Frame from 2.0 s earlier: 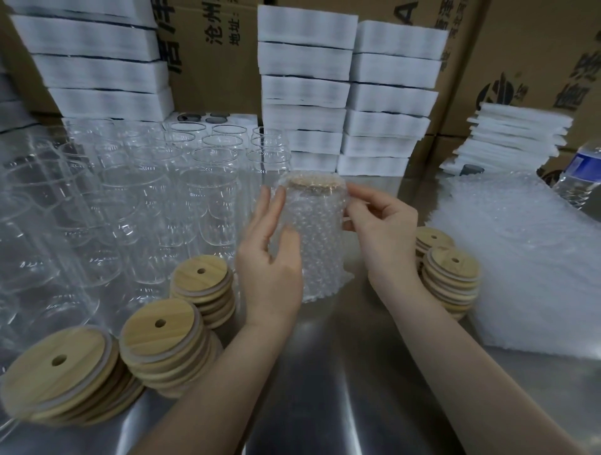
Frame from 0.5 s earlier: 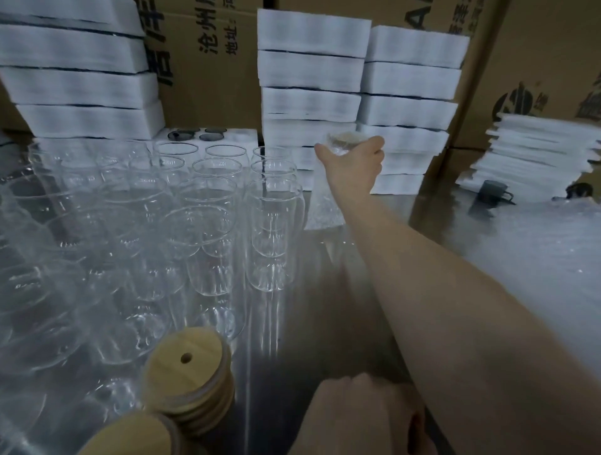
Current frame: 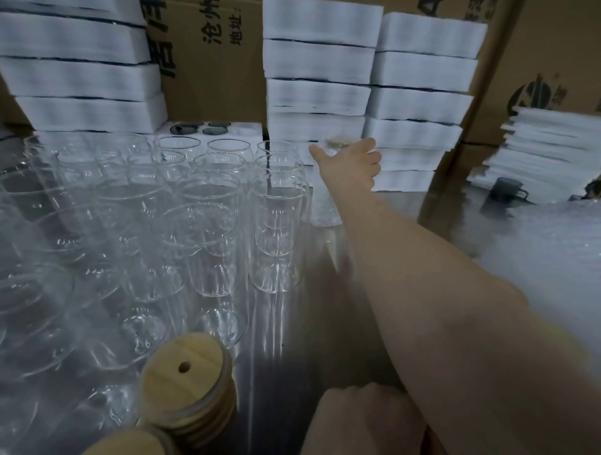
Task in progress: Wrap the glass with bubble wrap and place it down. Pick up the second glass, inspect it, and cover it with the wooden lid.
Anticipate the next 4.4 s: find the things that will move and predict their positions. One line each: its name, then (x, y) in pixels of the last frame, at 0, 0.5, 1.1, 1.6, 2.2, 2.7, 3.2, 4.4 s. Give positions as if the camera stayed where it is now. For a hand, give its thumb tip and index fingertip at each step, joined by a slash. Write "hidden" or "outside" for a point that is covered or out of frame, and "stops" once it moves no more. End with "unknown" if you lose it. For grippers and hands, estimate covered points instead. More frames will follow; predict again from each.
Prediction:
clear drinking glass: (278, 238) (278, 238) (289, 237) (325, 252) (309, 246) (318, 246) (338, 236) (334, 241)

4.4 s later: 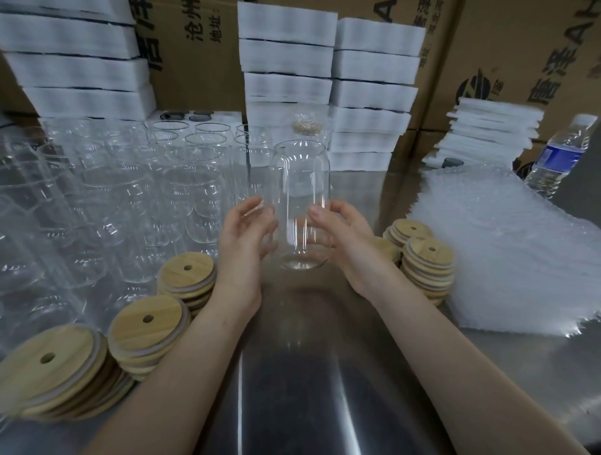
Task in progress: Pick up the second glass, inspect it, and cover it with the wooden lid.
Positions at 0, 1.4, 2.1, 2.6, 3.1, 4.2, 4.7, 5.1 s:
clear drinking glass: (300, 205) (302, 203) (295, 215) (301, 207) (297, 213) (309, 228) (305, 217) (309, 220)
left hand: (270, 211)/(265, 198) (283, 206)/(272, 181) (303, 219)/(293, 205) (323, 250)/(276, 187) (317, 253)/(276, 190) (297, 253)/(282, 198) (309, 248)/(278, 190) (317, 258)/(290, 193)
right hand: (302, 212)/(311, 209) (305, 214)/(311, 198) (338, 187)/(319, 185) (357, 178)/(325, 177) (337, 195)/(322, 179) (299, 214)/(321, 201) (307, 245)/(307, 183) (332, 215)/(322, 181)

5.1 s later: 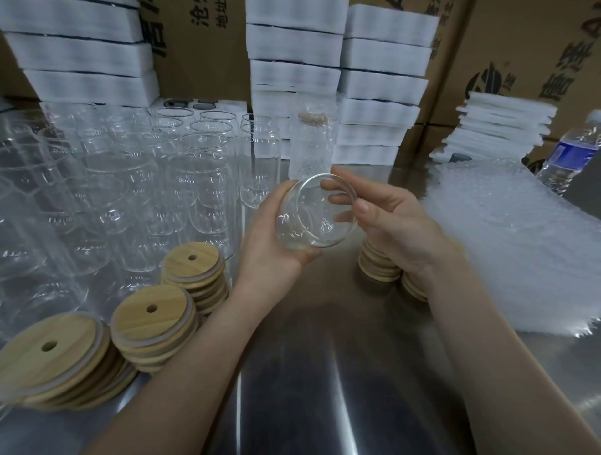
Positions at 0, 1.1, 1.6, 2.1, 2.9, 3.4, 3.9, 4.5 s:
clear drinking glass: (314, 213) (306, 215) (305, 217) (303, 218) (298, 217) (301, 218) (301, 216) (298, 214)
left hand: (324, 251)/(299, 183) (269, 183)/(331, 205) (270, 189)/(321, 208) (271, 188)/(319, 213) (265, 189)/(317, 207) (269, 189)/(320, 211) (311, 202)/(292, 213) (319, 234)/(274, 196)
right hand: (343, 206)/(332, 171) (313, 230)/(318, 161) (276, 245)/(303, 182) (317, 187)/(310, 179) (285, 237)/(305, 184) (332, 184)/(314, 181) (372, 208)/(356, 194) (375, 240)/(362, 230)

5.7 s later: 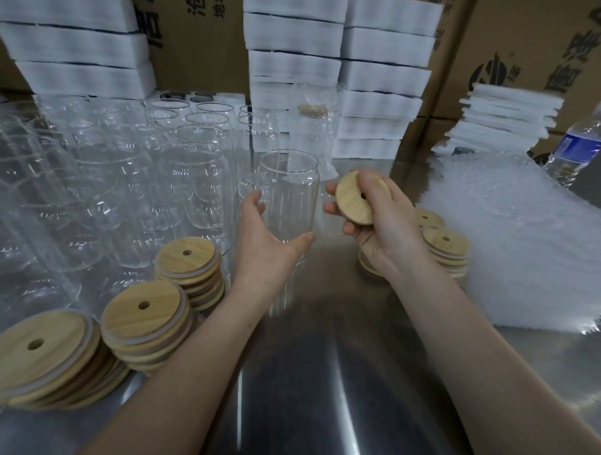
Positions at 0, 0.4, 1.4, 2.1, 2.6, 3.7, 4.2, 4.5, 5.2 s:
clear drinking glass: (288, 205) (289, 204) (290, 205) (299, 205) (299, 205) (305, 201) (313, 201) (311, 203) (307, 201)
round wooden lid with hole: (360, 197) (361, 183) (368, 183) (365, 181) (340, 178) (363, 171) (349, 174) (342, 175) (334, 173)
left hand: (312, 231)/(258, 186) (312, 231)/(258, 186) (313, 233)/(263, 187) (322, 210)/(299, 162) (335, 216)/(296, 160) (321, 237)/(271, 189) (320, 241)/(277, 178) (319, 240)/(274, 177) (325, 240)/(276, 184)
right hand: (359, 171)/(349, 176) (351, 187)/(354, 156) (386, 157)/(342, 175) (338, 178)/(350, 155) (342, 185)/(319, 151) (372, 154)/(360, 136) (346, 174)/(337, 149) (345, 175)/(331, 151) (349, 167)/(348, 131)

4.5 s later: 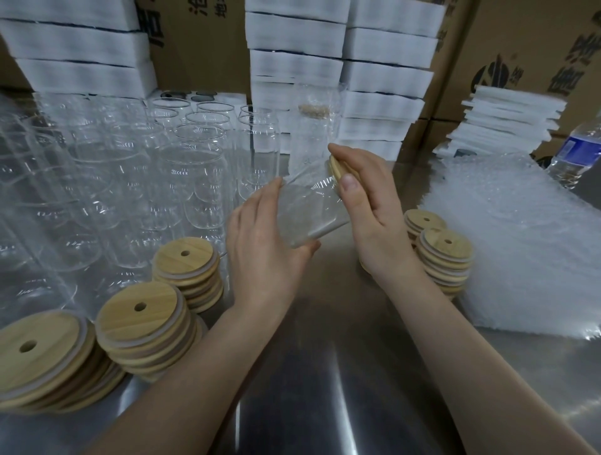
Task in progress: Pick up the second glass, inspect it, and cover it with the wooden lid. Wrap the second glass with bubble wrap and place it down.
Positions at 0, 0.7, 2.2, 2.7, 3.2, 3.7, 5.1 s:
clear drinking glass: (312, 204) (308, 202) (268, 208) stops
round wooden lid with hole: (344, 175) (336, 174) (278, 158) stops
bubble wrap pouch: hidden hidden (417, 133) (354, 188) (352, 196) (344, 226) (345, 230)
left hand: (320, 242)/(274, 177) (325, 241)/(276, 184) (314, 216)/(317, 166) (348, 247)/(354, 221) (360, 240)/(330, 196) (333, 210)/(315, 195) (327, 242)/(333, 205)
right hand: (346, 176)/(332, 151) (351, 168)/(350, 132) (445, 142)/(432, 132) (359, 182)/(368, 193) (349, 163)/(339, 170) (335, 232)/(323, 191) (354, 216)/(323, 173)

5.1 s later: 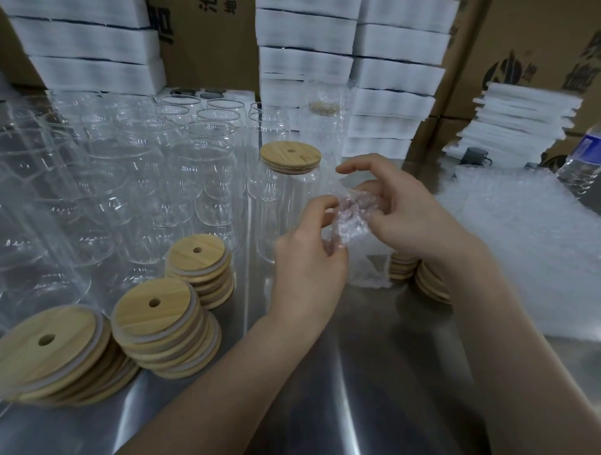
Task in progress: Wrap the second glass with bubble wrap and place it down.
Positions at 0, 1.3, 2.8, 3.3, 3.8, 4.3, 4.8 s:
clear drinking glass: (285, 206) (304, 173) (349, 161) (317, 172) (351, 159) (327, 169) (326, 176)
round wooden lid with hole: (290, 156) (329, 122) (387, 108) (339, 125) (396, 97) (351, 118) (349, 127)
bubble wrap pouch: (357, 228) (336, 226) (328, 187) (298, 178) (328, 173) (306, 176) (308, 181)
left hand: (339, 240)/(345, 203) (335, 222)/(332, 261) (346, 224)/(293, 162) (342, 205)/(267, 130) (347, 224)/(280, 169) (348, 206)/(288, 164) (348, 205)/(285, 160)
right hand: (366, 215)/(336, 171) (291, 165)/(338, 106) (341, 142)/(396, 97) (299, 172)/(347, 107) (349, 132)/(409, 81) (310, 161)/(363, 105) (309, 164)/(360, 121)

